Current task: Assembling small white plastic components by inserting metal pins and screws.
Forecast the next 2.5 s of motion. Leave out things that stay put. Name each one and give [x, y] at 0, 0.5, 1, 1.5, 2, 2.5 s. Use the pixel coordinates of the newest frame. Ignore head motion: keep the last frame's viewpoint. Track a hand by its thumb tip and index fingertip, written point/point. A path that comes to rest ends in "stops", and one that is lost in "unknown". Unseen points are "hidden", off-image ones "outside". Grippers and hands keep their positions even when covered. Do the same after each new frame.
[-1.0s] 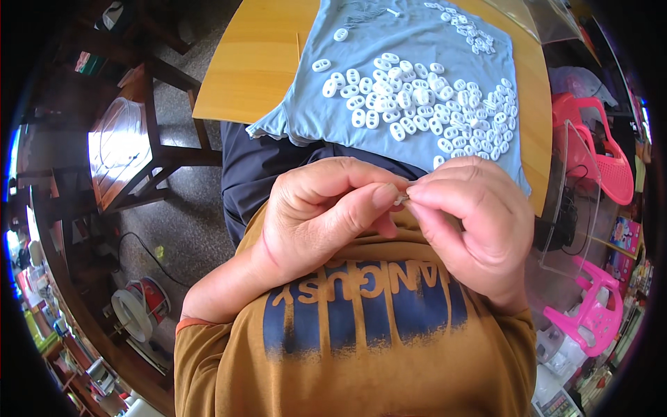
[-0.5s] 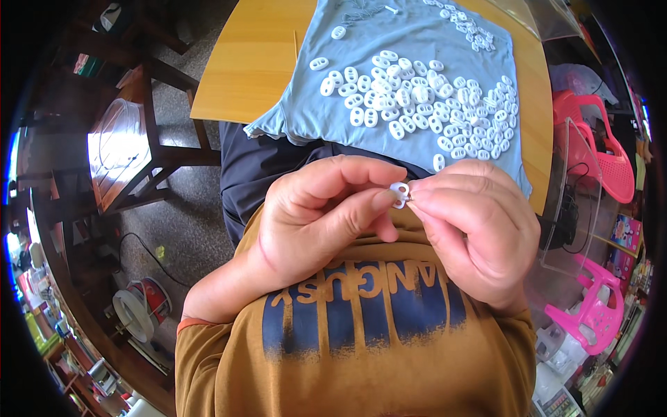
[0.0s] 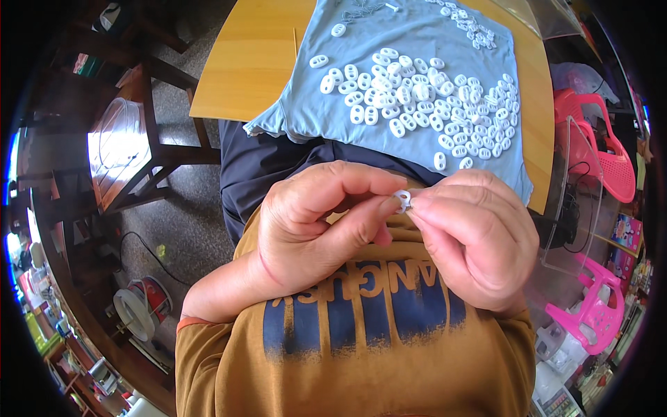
small white plastic insert with a hole: [402, 200] [398, 191] [397, 189] [397, 178] [351, 124] [299, 88]
small metal coil spring: [408, 196] [408, 196] [413, 194] [373, 148] [339, 112] [313, 87]
left hand: [385, 206]/[394, 188] [380, 200]/[392, 182] [381, 199]/[390, 173] [382, 190]/[390, 168] [341, 138]/[349, 114] [289, 96]/[293, 78]
right hand: [425, 204]/[429, 202] [414, 202]/[422, 188] [412, 197]/[424, 183] [409, 181]/[420, 178] [370, 126]/[377, 115] [338, 65]/[331, 52]

